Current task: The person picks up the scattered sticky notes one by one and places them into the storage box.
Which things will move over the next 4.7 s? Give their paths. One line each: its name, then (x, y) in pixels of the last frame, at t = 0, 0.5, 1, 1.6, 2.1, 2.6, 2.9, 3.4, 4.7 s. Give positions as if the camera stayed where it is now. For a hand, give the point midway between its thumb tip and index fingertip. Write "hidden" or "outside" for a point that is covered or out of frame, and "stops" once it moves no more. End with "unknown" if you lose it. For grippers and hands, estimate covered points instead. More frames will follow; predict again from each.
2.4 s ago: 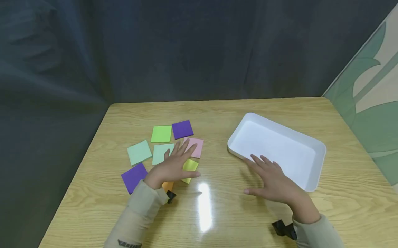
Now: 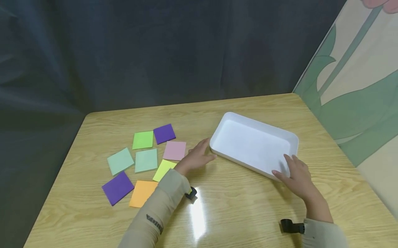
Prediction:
white rectangular storage box: (254, 145) (255, 145) (255, 145) (251, 148) (249, 150) (245, 152) (243, 153) (239, 157) (224, 166)
left hand: (219, 145) (219, 145) (219, 145) (216, 146) (214, 148) (211, 153) (208, 156) (204, 163) (192, 183)
right hand: (284, 163) (291, 161) (293, 164) (294, 166) (292, 168) (291, 168) (289, 169) (285, 170) (272, 171)

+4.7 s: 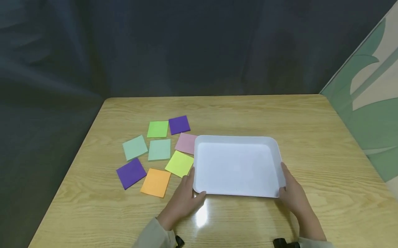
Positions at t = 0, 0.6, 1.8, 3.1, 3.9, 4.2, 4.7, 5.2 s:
orange sticky note pad: (155, 183) (155, 183) (161, 184) (165, 190) (171, 190) (175, 185) (191, 169) (213, 166)
left hand: (203, 178) (188, 180) (169, 183) (175, 192) (183, 194) (188, 188) (202, 174) (223, 172)

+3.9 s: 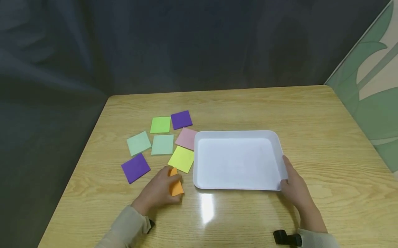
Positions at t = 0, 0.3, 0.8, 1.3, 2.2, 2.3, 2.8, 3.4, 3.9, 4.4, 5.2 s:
orange sticky note pad: (175, 184) (178, 179) (194, 164) (215, 160) (215, 157) (216, 156) (215, 154) (213, 153) (208, 152) stops
left hand: (187, 188) (191, 182) (205, 168) (225, 166) (223, 162) (223, 162) (223, 159) (220, 156) (210, 150) (191, 149) (195, 158)

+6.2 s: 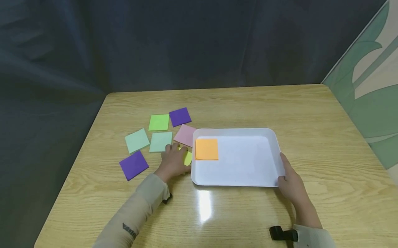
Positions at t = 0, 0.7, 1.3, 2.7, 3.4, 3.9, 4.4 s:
yellow sticky note pad: (186, 157) (186, 159) (186, 160) (185, 160) (189, 150) (199, 147) (213, 147)
left hand: (196, 158) (197, 160) (197, 161) (193, 163) (196, 151) (205, 148) (219, 150)

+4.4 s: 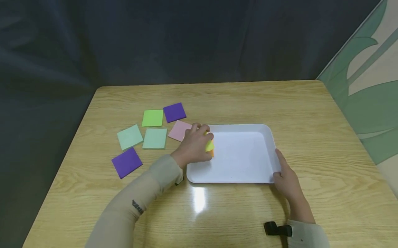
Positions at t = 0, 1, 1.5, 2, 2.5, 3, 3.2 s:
left hand: (214, 147) (217, 153) (216, 152) (214, 151) (210, 149) (205, 146) (198, 142)

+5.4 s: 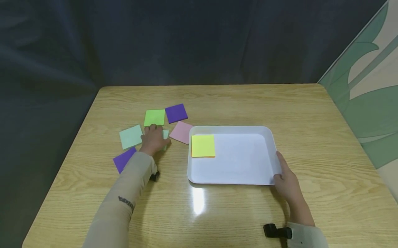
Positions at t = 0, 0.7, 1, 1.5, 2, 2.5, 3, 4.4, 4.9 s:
mint green sticky note pad: (164, 136) (164, 138) (167, 137) (181, 136) (195, 138) (208, 143) (214, 146) (212, 150) (211, 150)
left hand: (170, 136) (171, 137) (174, 134) (189, 133) (201, 136) (214, 142) (220, 145) (217, 151) (216, 152)

